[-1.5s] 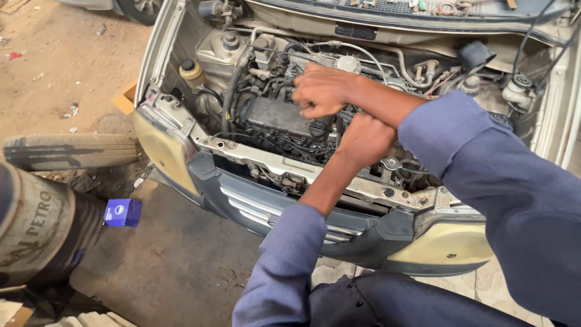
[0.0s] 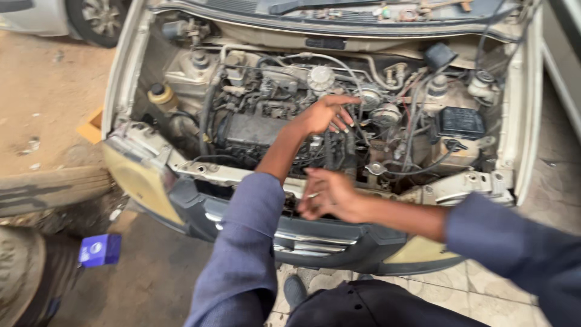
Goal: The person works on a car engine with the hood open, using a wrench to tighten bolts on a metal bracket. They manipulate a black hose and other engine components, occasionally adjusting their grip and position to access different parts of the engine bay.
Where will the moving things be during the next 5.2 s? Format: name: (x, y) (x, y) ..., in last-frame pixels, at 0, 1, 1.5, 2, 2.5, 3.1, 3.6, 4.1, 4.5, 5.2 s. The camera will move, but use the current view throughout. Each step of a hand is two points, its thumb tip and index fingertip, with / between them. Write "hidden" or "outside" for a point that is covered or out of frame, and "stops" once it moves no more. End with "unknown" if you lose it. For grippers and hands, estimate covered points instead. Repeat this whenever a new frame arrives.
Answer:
black T-handle socket wrench: (328, 150) (316, 136) (319, 133) (321, 129) (327, 147) (319, 138) (312, 130) (317, 127) (321, 124) (324, 148)
left hand: (338, 109)/(360, 100) (390, 150)/(378, 149) (365, 144)/(363, 141) (305, 134)/(313, 116) (306, 119)/(337, 82) (367, 152)/(403, 125) (393, 156)/(397, 140) (390, 160)/(390, 149) (351, 155)/(371, 137) (300, 119)/(315, 87)
right hand: (312, 168)/(310, 192) (316, 209)/(315, 214) (280, 141)/(295, 131) (331, 106)/(360, 121) (331, 181)/(344, 198) (291, 139)/(270, 148) (288, 215)/(278, 211) (279, 147)/(291, 136) (297, 105)/(324, 103) (343, 190)/(363, 189)

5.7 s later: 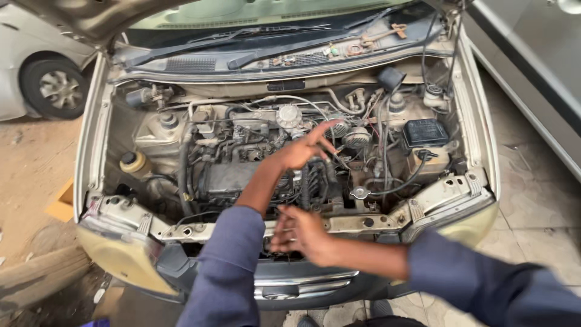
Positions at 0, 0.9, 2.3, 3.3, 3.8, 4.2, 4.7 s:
black T-handle socket wrench: (305, 183) (284, 177) (300, 167) (298, 188) (277, 173) (282, 174) (290, 175)
left hand: (318, 156)/(344, 122) (360, 182)/(357, 174) (316, 190)/(314, 176) (340, 150)/(354, 160) (356, 189)/(362, 188) (352, 176)/(345, 163) (352, 183)/(346, 177)
right hand: (284, 206)/(280, 224) (316, 288)/(308, 284) (296, 158)/(324, 155) (267, 206)/(261, 221) (252, 151)/(234, 162) (311, 233)/(301, 231) (251, 187)/(259, 176)

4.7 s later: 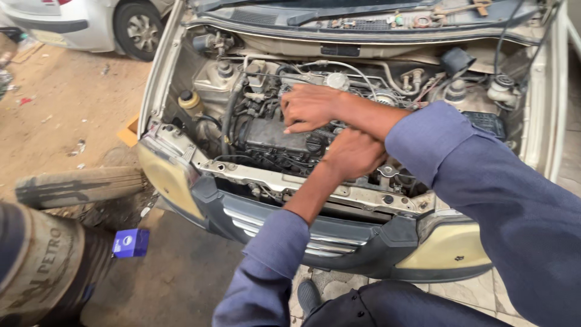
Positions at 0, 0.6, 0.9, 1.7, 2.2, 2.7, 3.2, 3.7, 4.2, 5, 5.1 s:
black T-handle socket wrench: (326, 134) (315, 136) (324, 127) (338, 148) (335, 139) (329, 135) (322, 130) (328, 129) (334, 128) (337, 158) (338, 158)
left hand: (386, 156)/(381, 149) (362, 173)/(382, 156) (342, 176)/(352, 165) (301, 123)/(311, 106) (308, 113)/(324, 98) (394, 152)/(426, 152) (392, 154)/(399, 149) (400, 154)/(401, 150) (369, 159)/(387, 148) (357, 104)/(369, 71) (371, 116)/(389, 89)
right hand: (287, 137)/(297, 130) (288, 122)/(299, 124) (311, 106)/(324, 111) (369, 149)/(389, 172) (345, 159)/(356, 190) (301, 148)/(292, 161) (293, 179)/(293, 181) (300, 148)/(308, 140) (307, 116)/(325, 116) (324, 200)/(335, 190) (316, 198)/(324, 190)

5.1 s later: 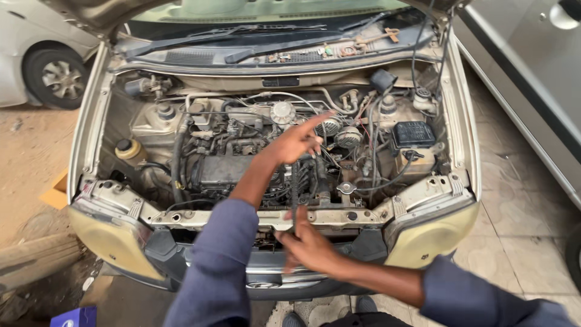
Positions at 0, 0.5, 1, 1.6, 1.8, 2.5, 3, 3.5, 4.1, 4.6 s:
black T-handle socket wrench: (294, 186) (280, 174) (294, 171) (336, 147) (347, 139) (376, 163) (388, 168) (387, 177) (383, 181) (382, 181)
left hand: (317, 141)/(328, 115) (364, 224)/(376, 201) (372, 194)/(374, 183) (359, 172)/(367, 163) (265, 186)/(268, 175) (306, 241)/(303, 235) (376, 189)/(370, 165) (369, 198)/(370, 185) (365, 206)/(364, 192) (366, 212)/(365, 198)
right hand: (281, 232)/(286, 220) (249, 157)/(255, 157) (273, 193)/(275, 200) (300, 194)/(303, 187) (323, 174)/(319, 181) (368, 193)/(368, 200) (364, 197)/(363, 201) (366, 200)/(365, 204) stops

